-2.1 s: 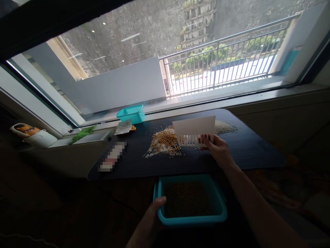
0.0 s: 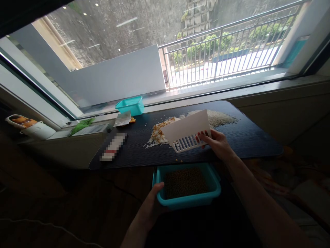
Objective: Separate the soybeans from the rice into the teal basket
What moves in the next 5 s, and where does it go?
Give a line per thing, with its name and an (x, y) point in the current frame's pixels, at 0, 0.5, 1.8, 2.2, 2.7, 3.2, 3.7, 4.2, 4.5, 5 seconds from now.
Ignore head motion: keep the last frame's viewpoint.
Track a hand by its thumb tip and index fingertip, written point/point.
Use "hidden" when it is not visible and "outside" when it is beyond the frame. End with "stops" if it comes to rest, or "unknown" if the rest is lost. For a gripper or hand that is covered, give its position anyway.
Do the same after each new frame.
teal basket containing soybeans: (186, 185) (186, 185) (190, 188) (188, 188) (189, 189) (186, 186) (183, 185) (180, 184) (180, 183) (175, 184)
white slotted plastic scraper: (188, 131) (188, 134) (224, 154) (239, 147) (224, 121) (190, 124) (189, 126) (186, 127) (182, 129) (174, 133)
left hand: (162, 181)/(169, 178) (163, 181)/(169, 180) (166, 184)/(171, 182) (163, 184)/(167, 180) (165, 184)/(170, 183) (162, 184)/(168, 183) (160, 182)/(165, 180) (158, 182)/(163, 179) (157, 182)/(163, 179) (153, 182)/(159, 181)
right hand: (198, 135)/(198, 136) (198, 137)/(200, 137) (247, 160)/(231, 158) (264, 155)/(247, 150) (236, 125)/(232, 124) (198, 133)/(198, 133) (197, 132)/(196, 132) (195, 133)/(195, 134) (191, 136)/(190, 136) (184, 139)/(183, 139)

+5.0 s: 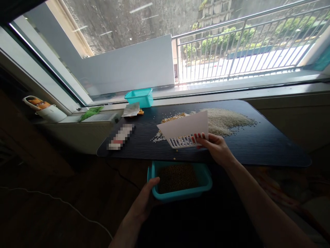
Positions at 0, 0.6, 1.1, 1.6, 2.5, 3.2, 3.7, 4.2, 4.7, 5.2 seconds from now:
white slotted plastic scraper: (186, 130) (189, 128) (196, 124) (194, 123) (191, 124) (191, 125) (189, 127) (182, 130) (178, 134) (187, 125)
right hand: (196, 137)/(194, 137) (201, 135)/(201, 134) (203, 130)/(204, 130) (202, 131)/(202, 129) (201, 133)/(199, 131) (201, 133)/(200, 131) (200, 134)/(197, 132) (194, 140)/(192, 139) (191, 142)/(189, 142) (200, 135)/(199, 135)

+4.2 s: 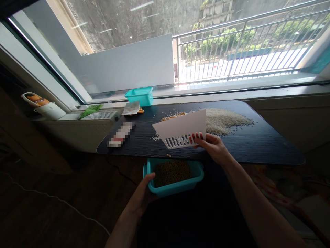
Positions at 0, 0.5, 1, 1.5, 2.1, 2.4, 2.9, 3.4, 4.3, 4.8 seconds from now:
teal basket containing soybeans: (174, 176) (174, 176) (172, 176) (182, 178) stops
white slotted plastic scraper: (182, 129) (177, 132) (187, 123) (205, 119) (200, 120) (203, 119) (200, 120) (199, 121) (197, 121) (194, 123)
left hand: (154, 172)/(159, 171) (155, 171)/(161, 170) (153, 172)/(159, 172) (162, 173)/(165, 172) (164, 174)/(167, 171) stops
right hand: (194, 139)/(191, 137) (191, 140)/(188, 140) (199, 133)/(198, 134) (212, 127)/(212, 128) (209, 129)/(208, 129) (211, 128)/(211, 128) (209, 129)/(208, 129) (208, 129)/(209, 129) (208, 131)/(206, 130) (207, 133)/(204, 132)

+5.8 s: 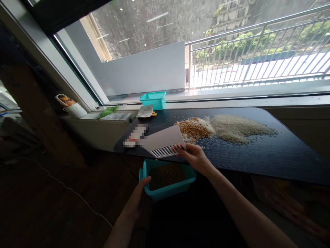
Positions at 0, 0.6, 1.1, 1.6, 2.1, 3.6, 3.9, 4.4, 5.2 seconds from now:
teal basket containing soybeans: (168, 178) (194, 185) (196, 186) (199, 187) (199, 187) (197, 186) (197, 186) (198, 185) (193, 184)
white slotted plastic scraper: (165, 141) (219, 125) (213, 127) (218, 129) (221, 130) (218, 132) (216, 133) (210, 130) (205, 132)
left hand: (151, 175)/(156, 175) (172, 176)/(176, 176) (175, 177)/(178, 176) (176, 178)/(179, 176) (176, 178)/(179, 175) (175, 177)/(178, 175) (176, 177)/(178, 175) (176, 178)/(180, 176) (172, 176)/(176, 174)
right hand: (175, 147)/(172, 150) (226, 133)/(225, 134) (222, 135)/(221, 135) (226, 137)/(225, 137) (229, 136)/(230, 137) (229, 138)/(230, 138) (228, 138)/(228, 138) (224, 141)/(220, 140) (219, 141)/(215, 140)

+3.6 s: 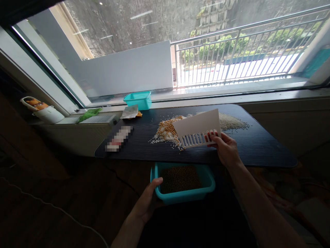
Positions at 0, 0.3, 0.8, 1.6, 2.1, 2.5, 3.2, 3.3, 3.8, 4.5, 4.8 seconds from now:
white slotted plastic scraper: (199, 129) (197, 130) (191, 128) (186, 129) (190, 131) (188, 130) (185, 132) (182, 134) (182, 134) (192, 125) (191, 125)
right hand: (208, 134)/(209, 133) (207, 134)/(208, 134) (203, 137)/(201, 136) (199, 137)/(196, 137) (203, 136)/(202, 136) (201, 137)/(199, 138) (199, 140)/(196, 139) (197, 143)/(194, 142) (198, 141)/(194, 141) (203, 134)/(201, 134) (201, 134)/(200, 134)

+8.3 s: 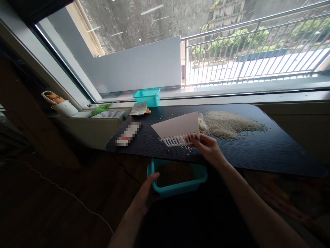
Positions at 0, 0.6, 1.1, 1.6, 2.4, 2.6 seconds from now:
white slotted plastic scraper: (178, 129) (180, 134) (208, 127) (202, 125) (203, 128) (202, 129)
right hand: (191, 138)/(188, 138) (193, 140)/(190, 141) (217, 136)/(216, 136) (211, 132)/(210, 133) (213, 136)/(213, 136) (212, 136)/(212, 136)

